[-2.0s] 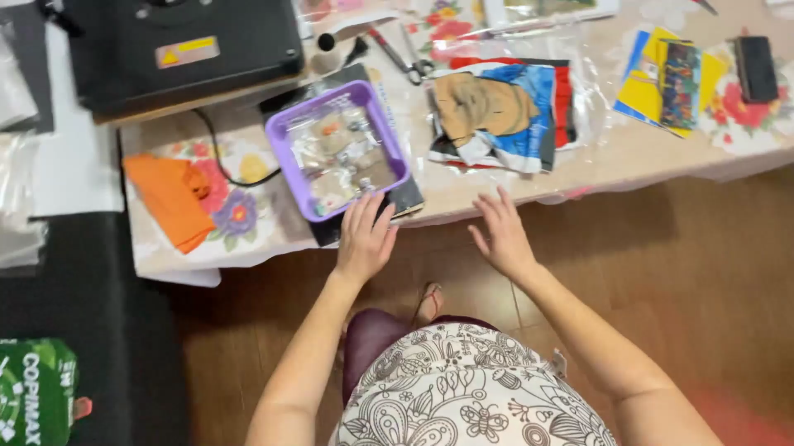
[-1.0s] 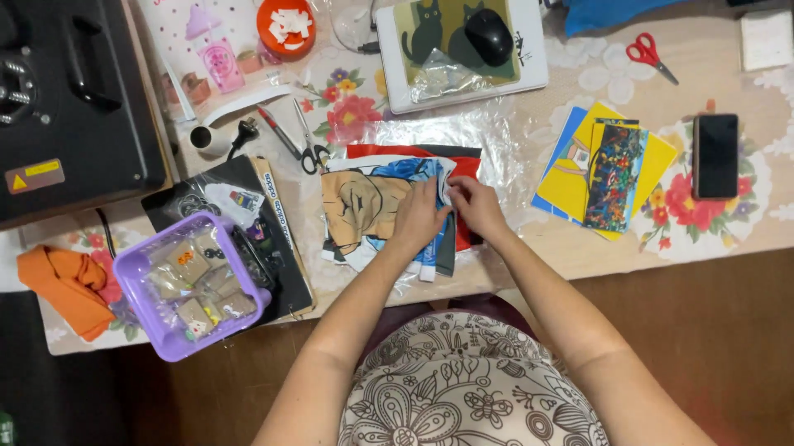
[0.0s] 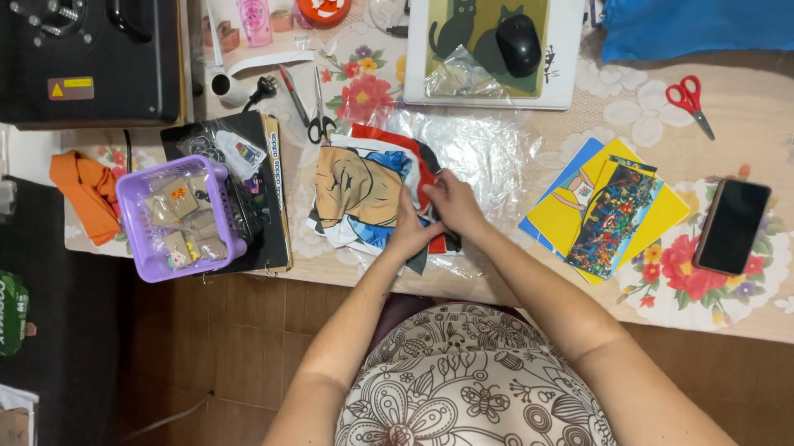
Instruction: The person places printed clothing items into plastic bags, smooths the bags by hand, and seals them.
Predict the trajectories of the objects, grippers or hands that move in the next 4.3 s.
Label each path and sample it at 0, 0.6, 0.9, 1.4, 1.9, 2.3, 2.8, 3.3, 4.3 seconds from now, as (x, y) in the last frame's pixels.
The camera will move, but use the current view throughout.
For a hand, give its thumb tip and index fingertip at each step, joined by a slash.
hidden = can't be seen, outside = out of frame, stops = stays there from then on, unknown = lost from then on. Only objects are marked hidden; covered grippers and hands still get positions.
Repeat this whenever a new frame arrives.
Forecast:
white bandana with cartoon face print: (366, 193) (324, 165) hidden hidden hidden hidden hidden hidden (364, 205)
stack of black and red printed cloths: (416, 192) (357, 212) (300, 212) (247, 239) (261, 235) (267, 243) (267, 245) (295, 235) (430, 221)
bundle of clear plastic bags: (478, 161) (478, 161) (478, 161) (478, 161) (478, 161) (418, 189) (404, 193) (502, 102) (453, 74)
left hand: (455, 225)/(408, 183) (343, 204)/(333, 188) (262, 214)/(262, 199) (191, 244)/(195, 227) (198, 243)/(199, 226) (209, 246)/(213, 227) (210, 252)/(215, 233) (269, 224)/(246, 192) (361, 150)/(410, 143)
right hand: (422, 187)/(430, 186) (489, 162)/(533, 123) (442, 155)/(467, 112) (423, 153)/(430, 133) (462, 152)/(515, 98) (461, 160)/(492, 133) (449, 150)/(457, 139) (589, 38)/(594, 13) (535, 19)/(545, 7)

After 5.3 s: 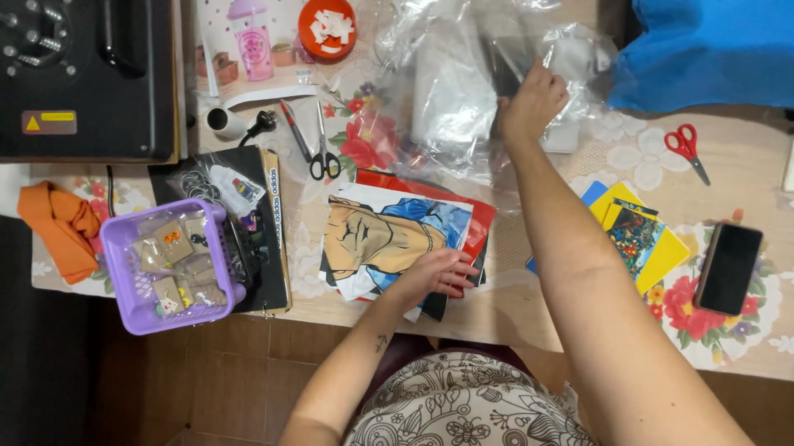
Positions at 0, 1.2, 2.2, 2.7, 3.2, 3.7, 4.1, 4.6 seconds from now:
white bandana with cartoon face print: (395, 240) (395, 240) (395, 240) (395, 240) (394, 253) (388, 246) (391, 246) (406, 271)
bundle of clear plastic bags: (478, 93) (434, 157) stops
single clear plastic bag: hidden (431, 233) (431, 239) (366, 236) (186, 300) (162, 325) (163, 315) (208, 312)
left hand: (458, 254)/(471, 261) (360, 224)/(359, 213) (426, 239)/(424, 176) (257, 266)/(256, 264) (131, 320)/outside (104, 362)/(109, 331) (107, 369)/(103, 341) (220, 330)/(233, 304)
right hand: (502, 97)/(538, 59) (509, 272)/(511, 266) (484, 271)/(492, 269) (446, 158)/(451, 160) (357, 195)/(377, 194) (351, 201)/(345, 191) (355, 203)/(356, 196) (437, 233)/(432, 209)

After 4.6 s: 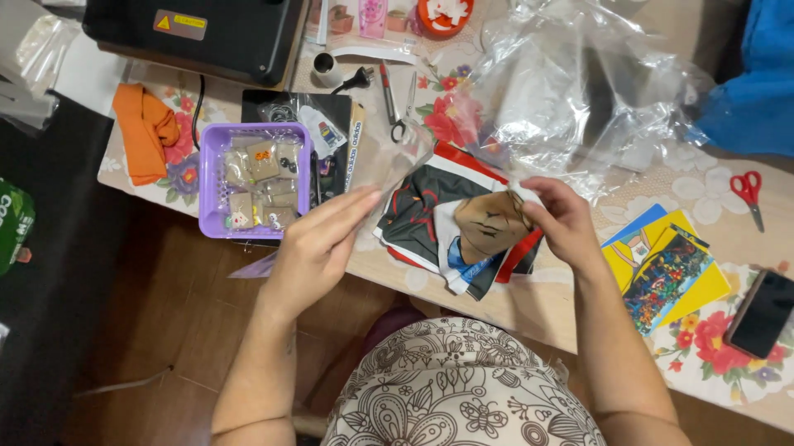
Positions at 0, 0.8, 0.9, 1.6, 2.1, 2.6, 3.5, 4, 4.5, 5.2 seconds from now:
white bandana with cartoon face print: (484, 233) (679, 270) (669, 260) (614, 265) (618, 240) (688, 155) outside outside outside (479, 213)
single clear plastic bag: (354, 198) (495, 333) (542, 327) (702, 362) (735, 337) (627, 230) (631, 162) (615, 197) (612, 189) (508, 232)
left hand: (355, 218)/(380, 195) (411, 187)/(529, 170) (446, 221)/(514, 189) (534, 248)/(543, 239) (553, 219)/(559, 203) (457, 81)/(450, 68) outside outside outside (523, 119)/(525, 118)
right hand: (523, 203)/(523, 181) outside outside (635, 255)/(636, 242) (618, 232)/(620, 216) (745, 120)/(768, 113) outside unknown

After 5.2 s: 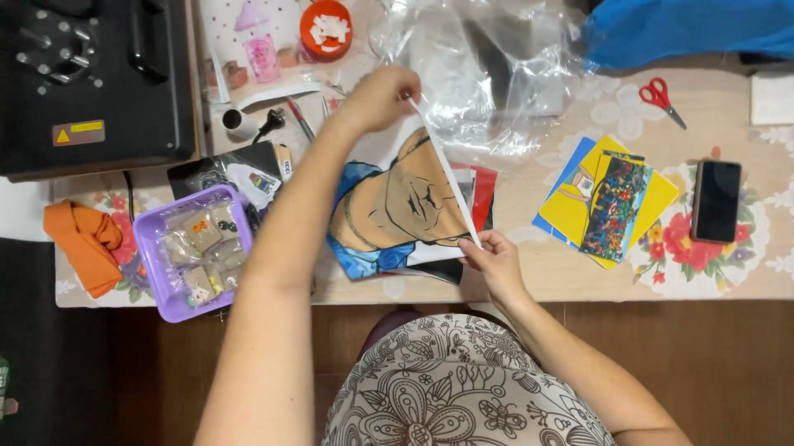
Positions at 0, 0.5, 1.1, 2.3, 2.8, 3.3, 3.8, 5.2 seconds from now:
white bandana with cartoon face print: (399, 208) (402, 213) (402, 217) (402, 240) (419, 236) (671, 225) (583, 236) (501, 255)
single clear plastic bag: (428, 217) (469, 201) (419, 185) (419, 185) (419, 185) (424, 205) (428, 195) (421, 187)
left hand: (415, 108)/(416, 106) (448, 173)/(437, 146) (368, 231)/(349, 205) (357, 239)/(333, 231) (387, 226)/(385, 225) (411, 212)/(373, 203) (431, 222)/(416, 194) (418, 217)/(404, 192)
right hand: (461, 244)/(467, 244) (474, 252)/(478, 249) (437, 172)/(447, 166) (389, 253)/(378, 248) (384, 295)/(381, 236) (712, 208)/(711, 166) (606, 208)/(588, 200) (503, 238)/(481, 235)

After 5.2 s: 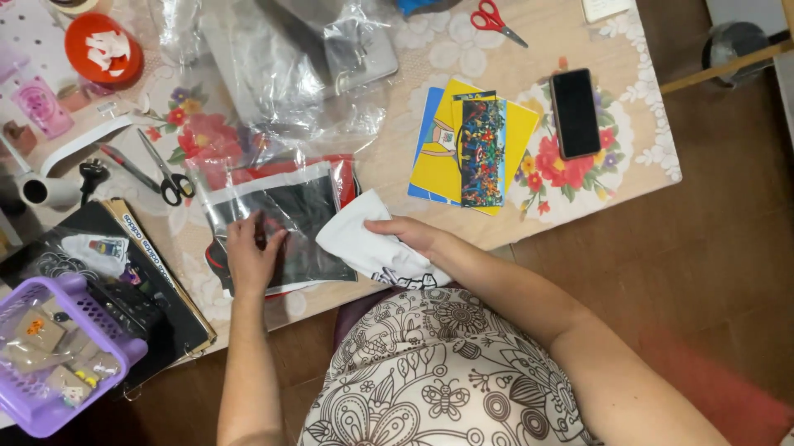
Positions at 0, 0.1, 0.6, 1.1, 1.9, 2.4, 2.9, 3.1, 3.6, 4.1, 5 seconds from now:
white bandana with cartoon face print: (375, 245) (374, 246) (388, 220) (370, 222) (303, 267) (309, 221) (181, 342) stops
single clear plastic bag: (267, 204) (263, 204) (277, 219) (253, 209) (254, 198) (214, 201) (103, 240) (78, 267) (95, 246) (129, 242) (146, 189)
left hand: (283, 233)/(258, 212) (281, 234)/(255, 211) (306, 249)/(270, 220) (270, 237)/(270, 226) (277, 240)/(282, 230) (172, 217)/(163, 209) (78, 279)/(58, 301) (33, 330)/(65, 309) outside (82, 278)/(65, 271) (191, 270)/(166, 226)
right hand: (369, 229)/(353, 229) (365, 228)/(351, 227) (387, 191)/(371, 198) (365, 198)/(354, 205) (304, 277)/(299, 262) (283, 195)/(294, 179) (88, 300)/(40, 244) (78, 353)/outside (91, 215)/(90, 207) (93, 230)/(113, 222) (216, 246)/(189, 229)

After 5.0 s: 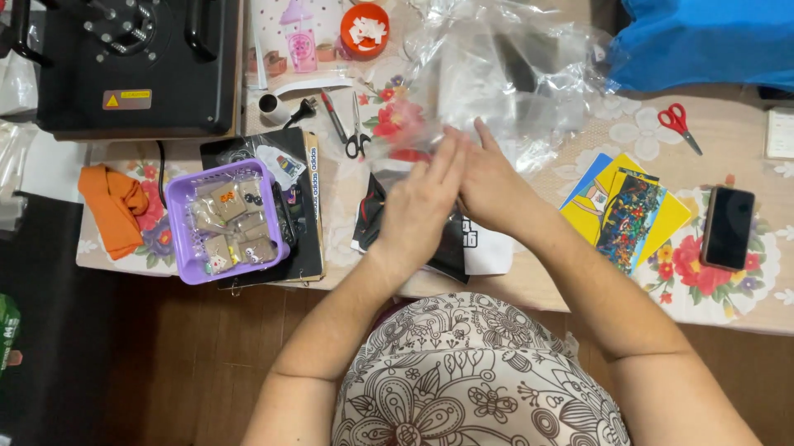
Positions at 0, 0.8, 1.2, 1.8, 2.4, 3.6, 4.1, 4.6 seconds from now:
white bandana with cartoon face print: (489, 245) (489, 245) (494, 203) (494, 205) (491, 202) (441, 170) (429, 174) (431, 157)
single clear plastic bag: (428, 118) (412, 94) (411, 106) (408, 116) (412, 112) (416, 152) (415, 171) (409, 193)
left hand: (438, 185)/(464, 142) (430, 167)/(450, 145) (417, 187)/(437, 158) (414, 201)/(429, 155) (412, 185)/(432, 149) (439, 219)/(468, 199) (436, 236)/(448, 228) (441, 258)/(443, 254)
right hand: (450, 180)/(434, 160) (438, 172)/(433, 154) (491, 188)/(520, 182) (489, 177)/(513, 179) (485, 179)/(506, 164) (443, 148)/(453, 150) (441, 209)/(454, 210) (463, 168)/(463, 172)

